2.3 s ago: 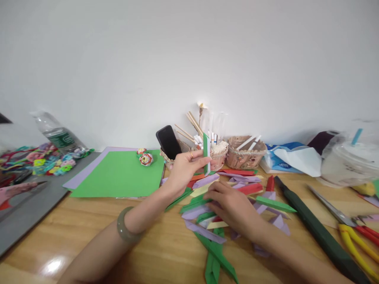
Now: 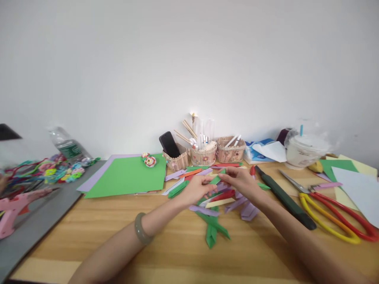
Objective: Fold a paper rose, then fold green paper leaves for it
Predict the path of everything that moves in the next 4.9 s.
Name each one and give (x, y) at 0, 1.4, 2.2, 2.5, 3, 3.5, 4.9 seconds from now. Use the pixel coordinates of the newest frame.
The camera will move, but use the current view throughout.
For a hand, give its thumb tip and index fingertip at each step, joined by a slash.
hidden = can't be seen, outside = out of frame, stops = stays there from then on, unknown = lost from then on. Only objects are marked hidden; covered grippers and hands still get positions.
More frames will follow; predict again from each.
green and white folded paper strip bundle: (214, 181) (194, 181) (193, 179) (194, 177) (195, 180) (196, 192) (187, 222)
left hand: (221, 189)/(218, 191) (202, 180)/(197, 179) (201, 180)/(197, 177) (199, 180)/(198, 175) (201, 181)/(199, 179) (196, 191)/(192, 188) (188, 229)/(187, 219)
right hand: (217, 174)/(221, 181) (208, 187)/(199, 179) (206, 184)/(200, 177) (207, 182)/(199, 175) (206, 186)/(200, 186) (205, 189)/(196, 186) (210, 229)/(213, 235)

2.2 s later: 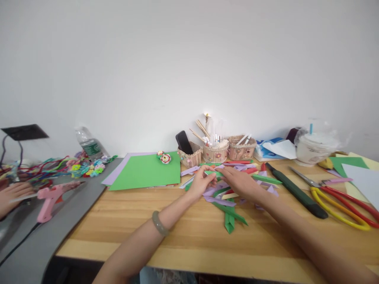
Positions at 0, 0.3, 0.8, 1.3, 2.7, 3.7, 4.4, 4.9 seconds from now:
green and white folded paper strip bundle: (212, 173) (213, 171) (215, 173) (217, 183) (209, 210) (204, 214) stops
green and white folded paper strip bundle: (232, 213) (232, 213) (232, 213) (232, 213) (230, 210) (219, 192) (214, 186) (188, 157)
left hand: (219, 174)/(213, 172) (218, 174)/(215, 170) (219, 174)/(216, 173) (215, 183)/(210, 181) (208, 218)/(206, 210) (230, 199)/(227, 204) (224, 192)/(224, 194) (189, 155)/(192, 153)
right hand: (222, 178)/(215, 172) (223, 177)/(214, 170) (224, 179)/(216, 180) (224, 181)/(213, 180) (228, 218)/(231, 224) (232, 216)/(228, 219) (221, 204)/(220, 211) (192, 174)/(191, 169)

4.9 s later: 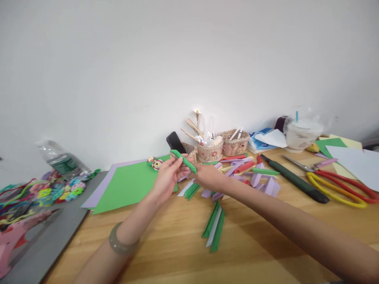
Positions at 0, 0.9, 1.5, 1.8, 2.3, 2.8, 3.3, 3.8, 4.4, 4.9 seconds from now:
green and white folded paper strip bundle: (184, 161) (200, 176) (200, 176) (192, 170) (191, 170) (193, 170) (196, 172) stops
left hand: (184, 158)/(188, 156) (200, 171)/(201, 172) (205, 176)/(206, 173) (196, 168)/(197, 165) (195, 169)/(196, 165) (200, 171)/(200, 169) (201, 172)/(199, 176) (205, 176)/(204, 173) (204, 175)/(203, 171) (204, 175)/(203, 180)
right hand: (190, 179)/(188, 172) (206, 179)/(196, 175) (206, 181)/(197, 174) (205, 179)/(199, 176) (205, 187)/(201, 189) (201, 176)/(198, 177) (205, 176)/(203, 178) (205, 177)/(202, 174) (210, 170)/(208, 173) (204, 177)/(196, 178)

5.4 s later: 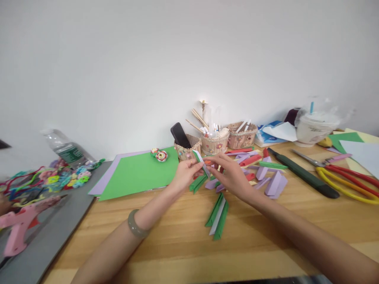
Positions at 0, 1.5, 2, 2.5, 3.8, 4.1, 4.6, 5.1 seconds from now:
green and white folded paper strip bundle: (202, 164) (203, 165) (206, 169) (207, 171) (245, 227) stops
green and white folded paper strip bundle: hidden (199, 182) (199, 182) (199, 182) (199, 182) (203, 180) (202, 169) (200, 171)
left hand: (207, 163)/(207, 164) (209, 163)/(208, 164) (211, 166)/(215, 166) (215, 172)/(216, 173) (200, 177)/(201, 174) (197, 181)/(199, 181) (195, 174)/(196, 172) (201, 175)/(205, 174)
right hand: (210, 165)/(203, 161) (208, 167)/(200, 168) (207, 194)/(206, 146) (207, 194)/(200, 152) (247, 205)/(240, 201) (246, 179)/(241, 179) (220, 170)/(218, 170) (222, 172)/(220, 176)

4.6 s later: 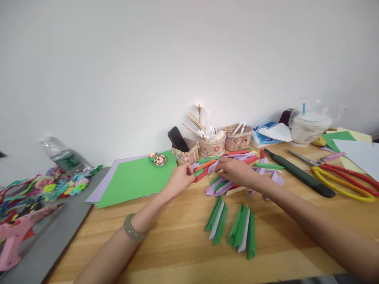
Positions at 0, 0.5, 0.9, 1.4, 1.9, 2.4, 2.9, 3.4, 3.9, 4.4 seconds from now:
green and white folded paper strip bundle: (198, 173) (196, 175) (199, 177) (203, 178) (198, 171) (187, 164) (185, 164) (183, 160) (188, 163) (193, 163)
left hand: (192, 177)/(194, 175) (198, 179)/(203, 177) (206, 180)/(208, 177) (208, 176)/(211, 169) (198, 173)/(200, 164) (192, 165)/(195, 156) (189, 165)/(193, 158) (188, 165)/(192, 158) (191, 167)/(194, 161) (198, 168)/(199, 164)
right hand: (218, 173)/(216, 173) (219, 174)/(218, 178) (214, 172)/(210, 173) (209, 184)/(205, 183) (248, 155)/(235, 152) (247, 155)/(242, 154) (218, 171)/(213, 172) (210, 165)/(207, 160) (210, 163)/(208, 156) (210, 157)/(208, 159)

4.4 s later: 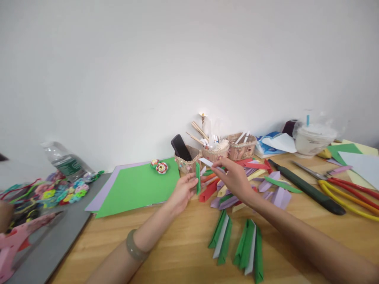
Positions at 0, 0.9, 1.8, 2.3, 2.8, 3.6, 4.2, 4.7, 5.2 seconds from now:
green and white folded paper strip bundle: (198, 177) (197, 176) (192, 171) (194, 173) (193, 172) (193, 173) (194, 171) (194, 174) (202, 181)
left hand: (201, 179)/(202, 174) (202, 178)/(203, 171) (197, 173)/(196, 168) (198, 174)/(198, 168) (199, 174)/(198, 168) (199, 174)/(198, 167) (198, 173)/(197, 167) (200, 174)/(199, 168) (208, 180)/(206, 173)
right hand: (214, 167)/(212, 169) (207, 175)/(200, 175) (212, 166)/(212, 161) (228, 151)/(228, 154) unknown

